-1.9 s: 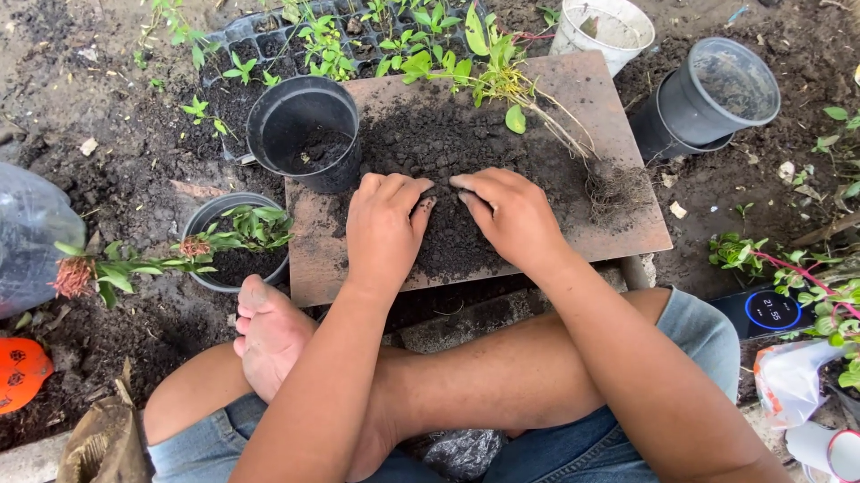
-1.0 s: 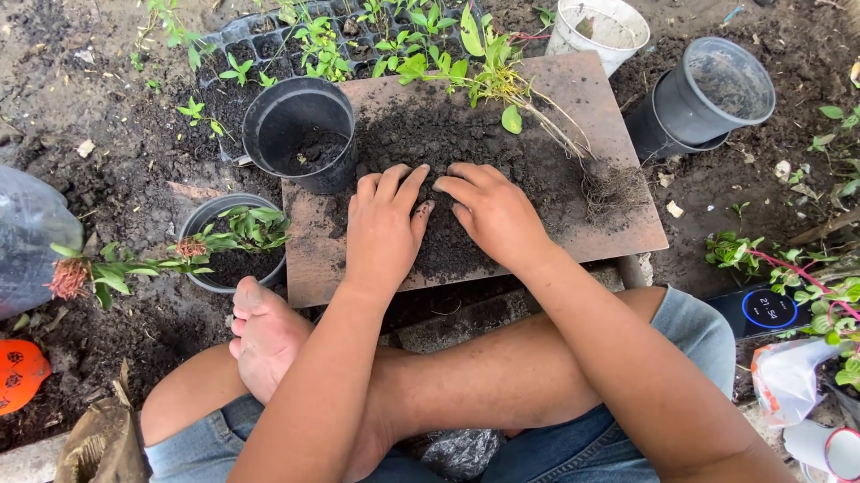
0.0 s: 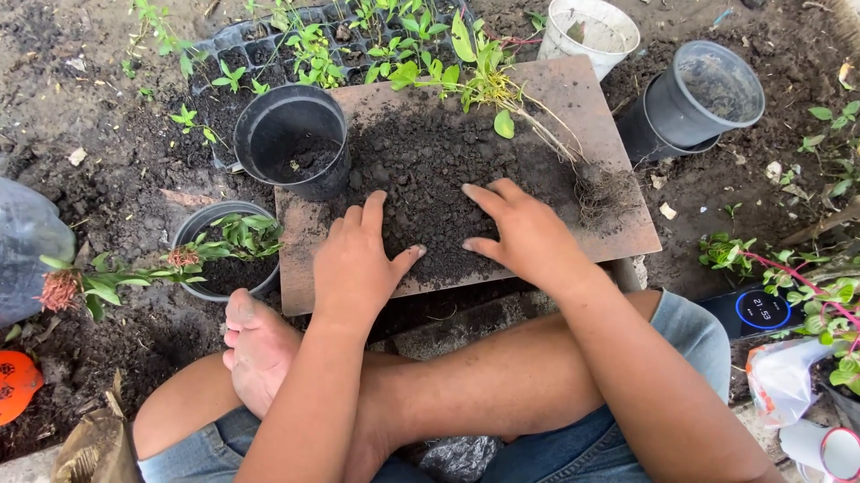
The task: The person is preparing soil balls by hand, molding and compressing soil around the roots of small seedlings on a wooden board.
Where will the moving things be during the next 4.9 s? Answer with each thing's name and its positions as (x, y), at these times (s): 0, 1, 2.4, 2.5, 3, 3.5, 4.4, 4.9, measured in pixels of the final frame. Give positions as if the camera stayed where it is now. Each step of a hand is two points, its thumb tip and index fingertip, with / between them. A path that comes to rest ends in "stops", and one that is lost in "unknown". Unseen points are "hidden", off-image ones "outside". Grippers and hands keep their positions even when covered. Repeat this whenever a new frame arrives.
left hand: (412, 251)/(375, 197) (422, 235)/(418, 191) (416, 214)/(418, 202) (415, 212)/(415, 202) (411, 207)/(418, 201) (412, 212)/(416, 203) (403, 200)/(413, 190) (412, 207)/(411, 198)
right hand: (474, 246)/(469, 189) (454, 224)/(442, 183) (460, 202)/(457, 184) (454, 207)/(445, 188) (443, 210)/(437, 193) (445, 203)/(443, 183) (443, 204)/(440, 190) (444, 205)/(435, 197)

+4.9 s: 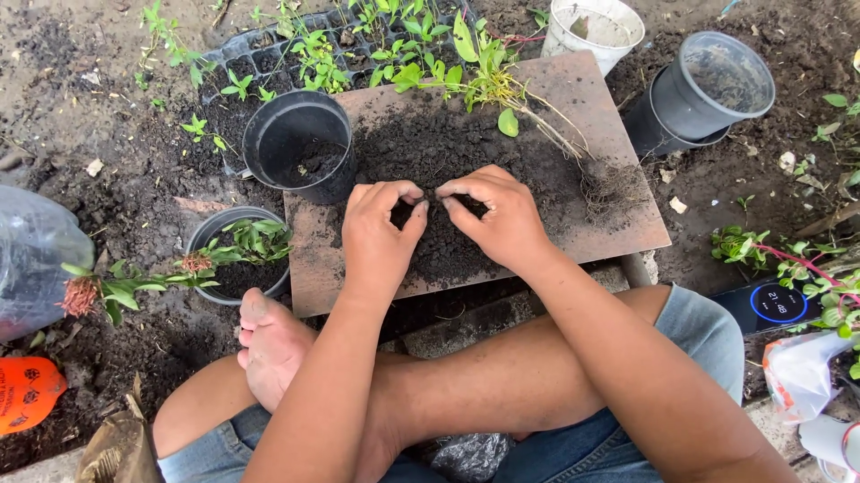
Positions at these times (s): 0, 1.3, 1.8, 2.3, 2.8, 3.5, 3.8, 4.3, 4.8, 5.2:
left hand: (420, 203)/(419, 194) (418, 206)/(420, 188) (428, 228)/(414, 177) (407, 214)/(399, 168) (389, 204)/(402, 186) (399, 198)/(407, 190) (429, 249)/(424, 241) (427, 243)/(424, 233) (421, 216)/(423, 220) (423, 215)/(424, 212)
right hand: (452, 201)/(442, 192) (466, 206)/(455, 184) (465, 185)/(456, 171) (440, 181)/(423, 155) (493, 214)/(481, 178) (477, 203)/(461, 177) (465, 233)/(456, 215) (442, 232)/(438, 225) (445, 221)/(439, 218) (453, 214)/(441, 204)

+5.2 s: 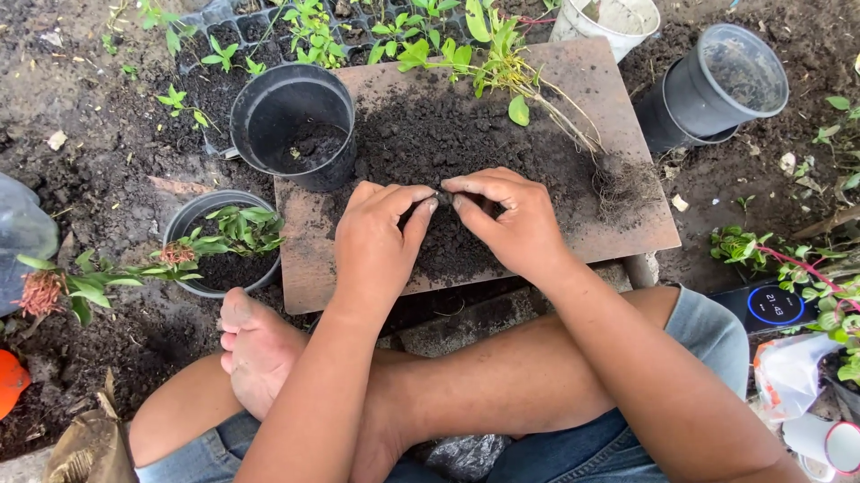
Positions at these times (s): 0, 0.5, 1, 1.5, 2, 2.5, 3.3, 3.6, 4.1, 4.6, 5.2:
left hand: (429, 202)/(430, 198) (415, 201)/(419, 193) (424, 232)/(403, 193) (423, 227)/(420, 195) (406, 259)/(379, 227) (417, 235)/(412, 216) (419, 219)/(417, 195) (428, 213)/(420, 191) (427, 207)/(433, 188) (424, 203)/(430, 189) (431, 200)/(429, 187)
right hand: (462, 202)/(450, 190) (468, 188)/(467, 173) (482, 212)/(484, 169) (457, 215)/(450, 188) (508, 250)/(516, 223) (453, 228)/(445, 216) (439, 218)/(434, 196) (444, 209)/(436, 193) (450, 206)/(445, 176) (444, 215)/(441, 193) (466, 193)/(459, 184)

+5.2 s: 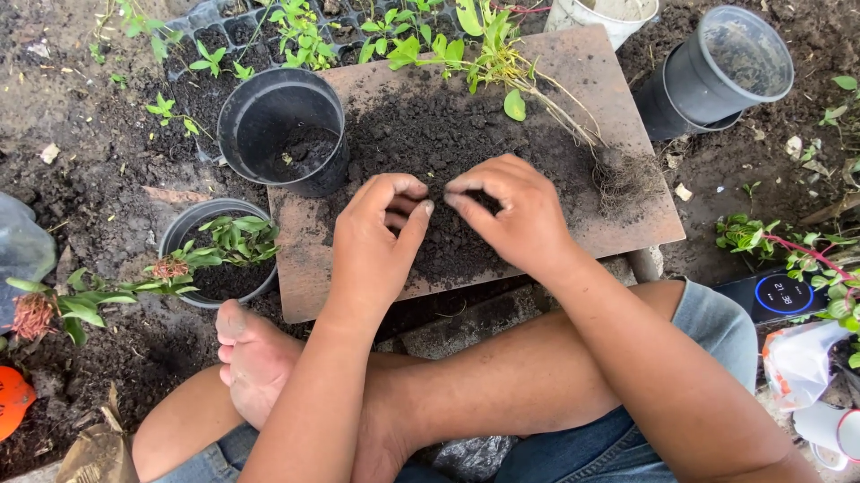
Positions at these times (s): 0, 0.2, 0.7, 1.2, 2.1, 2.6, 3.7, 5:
pile of dark soil: (437, 181) (435, 182) (439, 182) (436, 191) (425, 195) (424, 191) (428, 189) (432, 190)
left hand: (423, 204)/(421, 191) (424, 230)/(411, 189) (417, 213)/(422, 191) (410, 215)/(413, 179) (426, 214)/(403, 160) (427, 220)/(423, 178) (428, 225)/(418, 180) (435, 232)/(418, 176)
right hand: (459, 196)/(451, 186) (478, 175)/(475, 157) (449, 183)/(430, 161) (493, 230)/(490, 200) (443, 172)/(428, 148) (430, 198)/(427, 155) (463, 199)/(446, 183) (466, 186)/(458, 166)

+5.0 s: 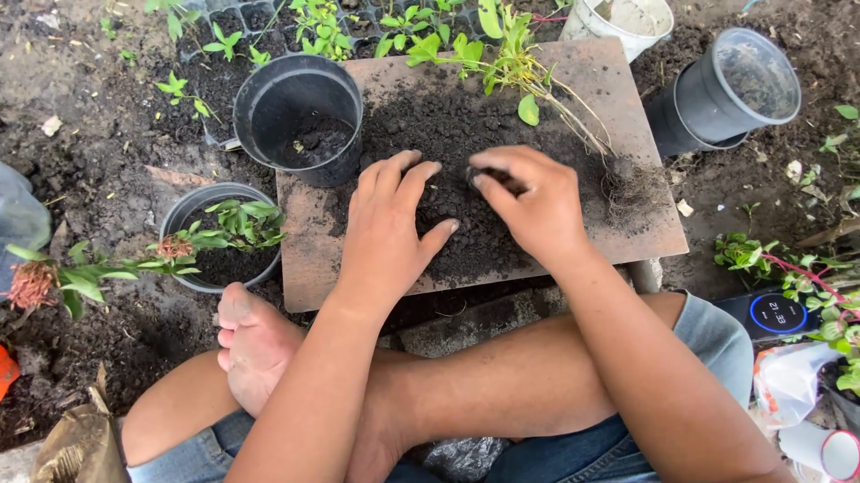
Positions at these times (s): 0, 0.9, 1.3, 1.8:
small dark soil clump: (477, 176) (443, 186) (443, 178) (442, 172)
left hand: (448, 225)/(435, 167) (445, 196)/(436, 176) (433, 188)/(432, 172) (430, 196)/(426, 164)
right hand: (480, 181)/(474, 161) (461, 204)/(458, 174) (463, 193)/(460, 165) (453, 200)/(454, 159)

